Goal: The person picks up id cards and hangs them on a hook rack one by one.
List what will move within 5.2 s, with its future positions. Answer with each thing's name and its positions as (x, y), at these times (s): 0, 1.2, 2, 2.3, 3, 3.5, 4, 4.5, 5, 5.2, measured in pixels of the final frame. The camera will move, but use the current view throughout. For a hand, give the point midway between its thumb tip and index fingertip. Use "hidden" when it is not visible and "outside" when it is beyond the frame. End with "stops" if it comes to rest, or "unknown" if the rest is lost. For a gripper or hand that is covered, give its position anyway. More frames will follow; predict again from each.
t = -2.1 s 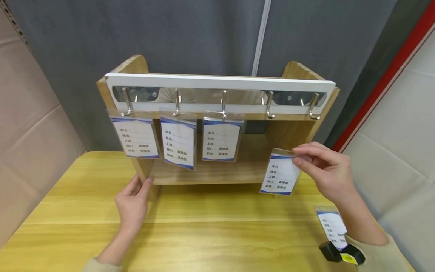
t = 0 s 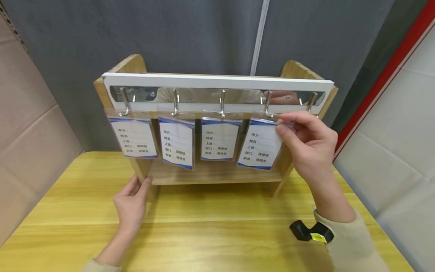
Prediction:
right hand: (280, 120) (274, 119) (283, 115) (285, 116) (295, 131) (302, 145) (310, 165) (325, 182) (324, 197) (326, 200)

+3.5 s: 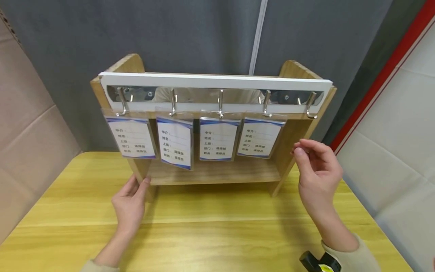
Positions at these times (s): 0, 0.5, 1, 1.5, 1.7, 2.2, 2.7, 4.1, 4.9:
right hand: (300, 145) (308, 165) (324, 182) (322, 197) (325, 200) (330, 204) (337, 204) (330, 212) (331, 211)

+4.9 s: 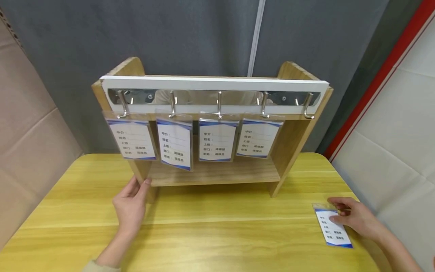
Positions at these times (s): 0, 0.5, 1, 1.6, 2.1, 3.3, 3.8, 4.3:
white and blue ID card in clear sleeve: (333, 227) (333, 227) (331, 225) (327, 220) (323, 215) (307, 198) (306, 186) (302, 169)
right hand: (331, 211) (331, 212) (331, 210) (327, 203) (326, 197) (312, 183) (313, 172) (313, 155)

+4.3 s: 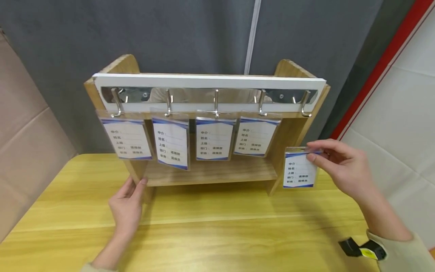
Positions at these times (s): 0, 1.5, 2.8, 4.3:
white and blue ID card in clear sleeve: (300, 168) (298, 138) (298, 141) (294, 136)
left hand: (139, 175) (139, 177) (139, 177) (133, 184)
right hand: (311, 153) (321, 119) (313, 118) (324, 143)

